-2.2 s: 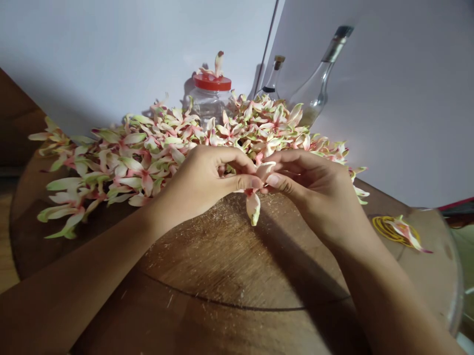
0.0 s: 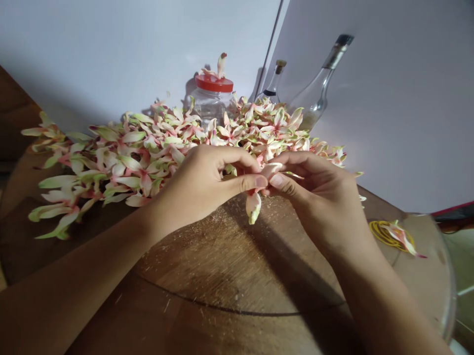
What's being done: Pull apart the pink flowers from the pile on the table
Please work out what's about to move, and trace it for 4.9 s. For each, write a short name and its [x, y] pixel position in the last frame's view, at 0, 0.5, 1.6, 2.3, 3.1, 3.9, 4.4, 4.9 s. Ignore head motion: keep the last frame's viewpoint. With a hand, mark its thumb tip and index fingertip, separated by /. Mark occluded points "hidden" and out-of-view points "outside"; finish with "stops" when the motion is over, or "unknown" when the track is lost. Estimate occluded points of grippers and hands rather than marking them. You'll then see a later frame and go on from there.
pink three-petal flower: [258, 189] [256, 189] [253, 181] [254, 179] [257, 180] [256, 179] [257, 183] [255, 183]
left hand: [269, 181]/[266, 179] [268, 179]/[264, 178] [265, 172]/[260, 168] [269, 169]/[260, 168] [262, 171]/[264, 172] [262, 167]/[263, 171] [262, 175]/[263, 174] [262, 176]/[264, 175]
right hand: [268, 177]/[269, 168] [267, 178]/[270, 167] [268, 173]/[271, 162] [272, 171]/[270, 158] [266, 177]/[270, 162] [267, 175]/[272, 161] [265, 177]/[267, 169] [264, 179]/[266, 172]

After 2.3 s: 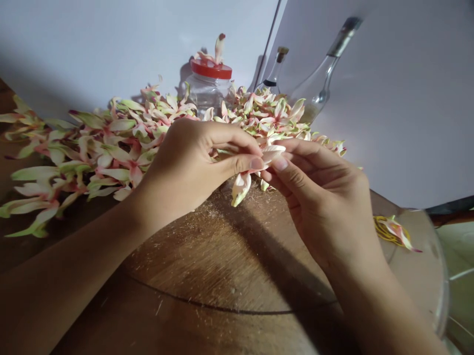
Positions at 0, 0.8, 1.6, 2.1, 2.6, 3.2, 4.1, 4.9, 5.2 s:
left hand: [273, 159]/[262, 159] [265, 161]/[267, 163] [265, 157]/[266, 162] [265, 165]/[265, 165] stops
right hand: [276, 161]/[275, 146] [270, 167]/[274, 151] [271, 165]/[276, 149] [269, 167]/[271, 158] [268, 169]/[269, 162] [268, 168]/[269, 165] [274, 164]/[271, 161] stops

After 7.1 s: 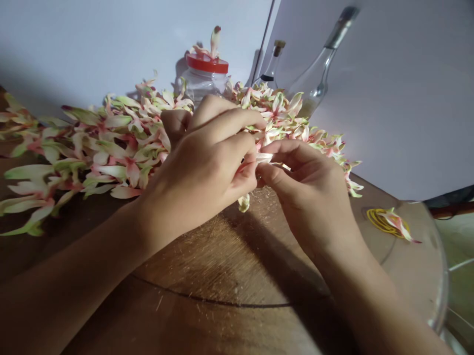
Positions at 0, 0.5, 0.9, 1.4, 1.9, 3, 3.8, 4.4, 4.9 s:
pink three-petal flower: [254, 170] [260, 168] [262, 154] [269, 146] [273, 141] [258, 165] [250, 173] [256, 171] [256, 170]
pink flower petal layer: hidden hidden hidden [214, 115] [255, 122] [258, 133] [248, 133] [248, 143] [258, 137]
right hand: [258, 166]/[262, 155] [257, 164]/[269, 154] [271, 154]/[281, 148] [288, 145]/[303, 142] [294, 140]/[301, 132] [259, 152]/[259, 158] [250, 163]/[256, 182] [258, 160]/[262, 179] [260, 162]/[263, 174]

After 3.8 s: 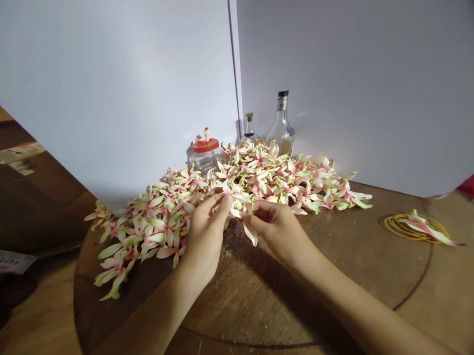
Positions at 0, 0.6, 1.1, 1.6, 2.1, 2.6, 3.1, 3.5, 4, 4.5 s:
pink three-petal flower: [248, 217] [251, 215] [251, 214] [251, 218] [249, 220] [245, 222] [257, 205] [290, 309] stops
pink flower petal layer: [233, 195] [236, 201] [239, 198] [240, 205] [235, 204] [227, 202] [226, 189] hidden hidden hidden
left hand: [232, 195]/[236, 195] [244, 203]/[242, 203] [241, 211]/[245, 206] [238, 207]/[243, 206] [231, 199]/[232, 199] [220, 193]/[218, 191] [226, 195]/[228, 192] [268, 233]/[273, 224] [246, 214]/[243, 210] [243, 209]/[242, 212]
right hand: [241, 214]/[249, 225] [246, 210]/[254, 221] [248, 210]/[254, 218] [247, 216]/[258, 226] [244, 216]/[250, 224] [242, 219]/[249, 225] [257, 195]/[271, 211] [267, 187]/[269, 174] [246, 205]/[246, 209] [246, 204]/[242, 206]

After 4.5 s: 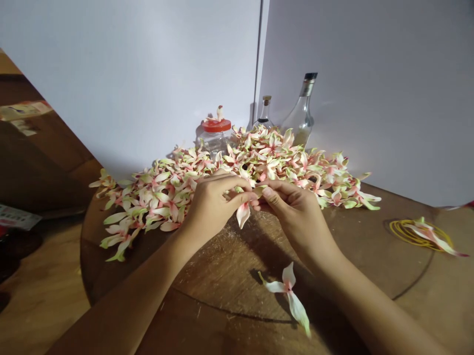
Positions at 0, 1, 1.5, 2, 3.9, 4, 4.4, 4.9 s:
pink flower with green tips: [248, 203] [256, 192] [255, 192] [295, 184] [260, 249] [261, 248] [266, 246] [264, 202]
pink flower petal layer: hidden [224, 173] [210, 167] hidden hidden hidden hidden hidden
left hand: [255, 193]/[253, 196] [218, 166]/[223, 168] [197, 163]/[199, 169] unknown
right hand: [260, 188]/[254, 190] [261, 191]/[270, 184] [273, 187]/[280, 178] [300, 181]/[303, 172] unknown

